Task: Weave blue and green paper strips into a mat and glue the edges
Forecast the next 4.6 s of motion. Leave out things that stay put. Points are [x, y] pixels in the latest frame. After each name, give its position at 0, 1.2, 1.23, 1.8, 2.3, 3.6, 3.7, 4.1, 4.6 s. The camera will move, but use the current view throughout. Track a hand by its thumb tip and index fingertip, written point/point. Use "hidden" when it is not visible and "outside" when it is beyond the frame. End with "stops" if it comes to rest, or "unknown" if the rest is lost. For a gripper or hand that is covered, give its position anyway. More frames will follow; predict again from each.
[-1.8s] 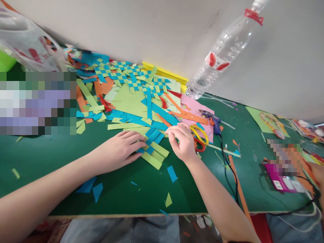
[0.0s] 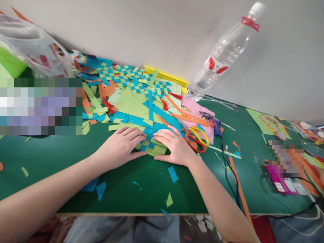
purple hot glue gun: [214, 121] [214, 121] [214, 121] [214, 121] [214, 121] [212, 120] [212, 120] [217, 117] [196, 117]
left hand: [147, 152]/[147, 142] [145, 157]/[153, 153] [145, 158]/[153, 154] [144, 157]/[153, 154] [145, 155]/[149, 153] [139, 144]/[147, 144] [140, 144]/[147, 144] [139, 143]/[147, 144] [139, 142]/[144, 141]
right hand: [154, 159]/[152, 139] [157, 153]/[155, 135] [157, 153]/[155, 136] [160, 148]/[159, 143] [164, 153]/[157, 149] [215, 127]/[217, 122] [216, 127]/[218, 122] [220, 127]/[221, 122] [195, 124]/[201, 118]

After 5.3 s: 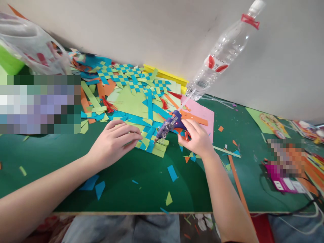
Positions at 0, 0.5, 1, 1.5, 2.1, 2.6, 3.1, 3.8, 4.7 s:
purple hot glue gun: [172, 124] [169, 126] [169, 127] [169, 127] [169, 127] [179, 124] [212, 113] [209, 119] [210, 121]
left hand: [138, 138]/[141, 140] [137, 139]/[141, 140] [138, 139]/[141, 140] [139, 140]/[142, 140] [138, 140]/[142, 140] [139, 140]/[143, 141] [140, 141]/[147, 135] [140, 142]/[145, 140] [141, 141]/[143, 140]
right hand: [181, 134]/[179, 119] [180, 135]/[175, 123] [181, 134]/[176, 123] [181, 134]/[176, 123] [182, 134]/[176, 124] [189, 132]/[186, 118] [213, 123]/[219, 113] [209, 122]/[213, 120] [193, 138]/[194, 135]

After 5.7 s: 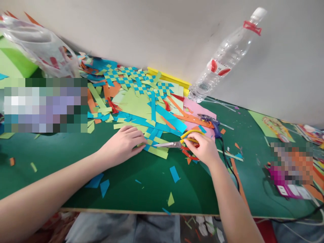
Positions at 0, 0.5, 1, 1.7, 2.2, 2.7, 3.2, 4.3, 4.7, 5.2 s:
scissors with yellow and orange handles: [182, 144] [180, 147] [183, 147] [186, 147] [180, 146] [184, 149] [191, 140] [190, 138] [190, 138] [193, 138]
left hand: [145, 144]/[146, 144] [147, 147]/[147, 149] [146, 148]/[147, 149] [146, 148]/[147, 149] [146, 148]/[147, 149] [146, 148]/[147, 148] [147, 150]/[145, 151] [147, 150]/[146, 151] [147, 149]/[149, 149] [148, 151]/[154, 147]
right hand: [186, 140]/[188, 139] [183, 142]/[185, 142] [186, 142]/[188, 143] [190, 139]/[193, 143] [183, 145]/[185, 142] [188, 142]/[191, 146] [199, 133]/[199, 136] [198, 135]/[198, 136] [200, 133]/[200, 135] [176, 144]/[176, 147]

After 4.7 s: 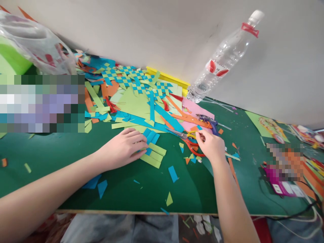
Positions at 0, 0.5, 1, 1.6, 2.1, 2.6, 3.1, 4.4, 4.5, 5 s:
purple hot glue gun: [210, 122] [210, 122] [210, 122] [210, 122] [210, 122] [210, 122] [210, 122] [209, 121] [209, 121] [203, 122]
left hand: [145, 150]/[147, 149] [147, 151]/[152, 147] [147, 151]/[156, 144] [147, 152]/[155, 145] [147, 153]/[155, 146] [147, 152]/[155, 143] [145, 149]/[158, 143] [145, 144]/[150, 144] [145, 144]/[150, 144] [144, 141]/[147, 141]
right hand: [199, 133]/[198, 135] [175, 144]/[175, 147] [168, 141]/[171, 148] [170, 144]/[171, 152] [168, 145]/[171, 152] [171, 151]/[166, 153] [160, 160]/[155, 148] [213, 128]/[214, 127] [215, 128]/[214, 127] [213, 127]/[209, 126]

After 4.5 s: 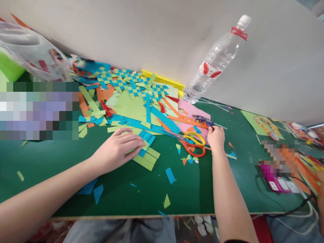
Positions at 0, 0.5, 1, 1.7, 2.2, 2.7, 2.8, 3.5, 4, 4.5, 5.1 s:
purple hot glue gun: [205, 122] [199, 123] [203, 119] [184, 119] [232, 114] [178, 122] [172, 126] [167, 129] [167, 129] [167, 129] [180, 126]
left hand: [140, 146]/[146, 146] [140, 143]/[143, 144] [139, 143]/[143, 142] [138, 140]/[143, 137] [139, 142]/[145, 139] [137, 139]/[142, 135] [137, 139]/[143, 135] [138, 142]/[144, 138] stops
right hand: [211, 128]/[210, 127] [208, 127]/[205, 126] [208, 126]/[208, 124] [185, 129]/[192, 119] [224, 122]/[232, 123] [183, 133]/[187, 120] [179, 135]/[181, 123] [177, 137]/[175, 126] [177, 137]/[174, 125] [178, 137]/[175, 126] [188, 134]/[188, 122]

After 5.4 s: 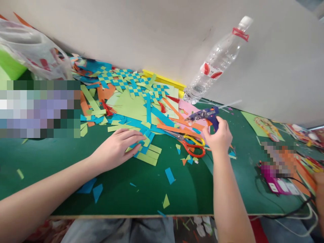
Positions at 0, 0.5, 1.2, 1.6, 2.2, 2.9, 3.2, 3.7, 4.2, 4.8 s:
small blue and green woven paper mat: [146, 146] [146, 147] [146, 147] [146, 147] [146, 147] [159, 144] [159, 144] [166, 142] [159, 145] [149, 146]
purple hot glue gun: [207, 115] [208, 120] stops
scissors with yellow and orange handles: [187, 142] [187, 142] [187, 142] [187, 142] [187, 141] [197, 125] [195, 126] [191, 131] [197, 124] [200, 122]
left hand: [140, 145]/[146, 140] [140, 148]/[148, 143] [140, 148]/[148, 139] [140, 146]/[145, 139] [143, 150]/[145, 137] [141, 148]/[144, 140] [143, 152]/[148, 140] [146, 168]/[160, 151] [145, 162]/[153, 154] [140, 152]/[135, 155]
right hand: [207, 126]/[215, 117] [206, 127]/[215, 124] [207, 126]/[210, 123] [194, 135]/[196, 136] [193, 148]/[190, 139] [193, 131]/[198, 127] [191, 131]/[195, 127] [187, 135]/[190, 130] [193, 129]/[197, 126] [195, 127]/[202, 124]

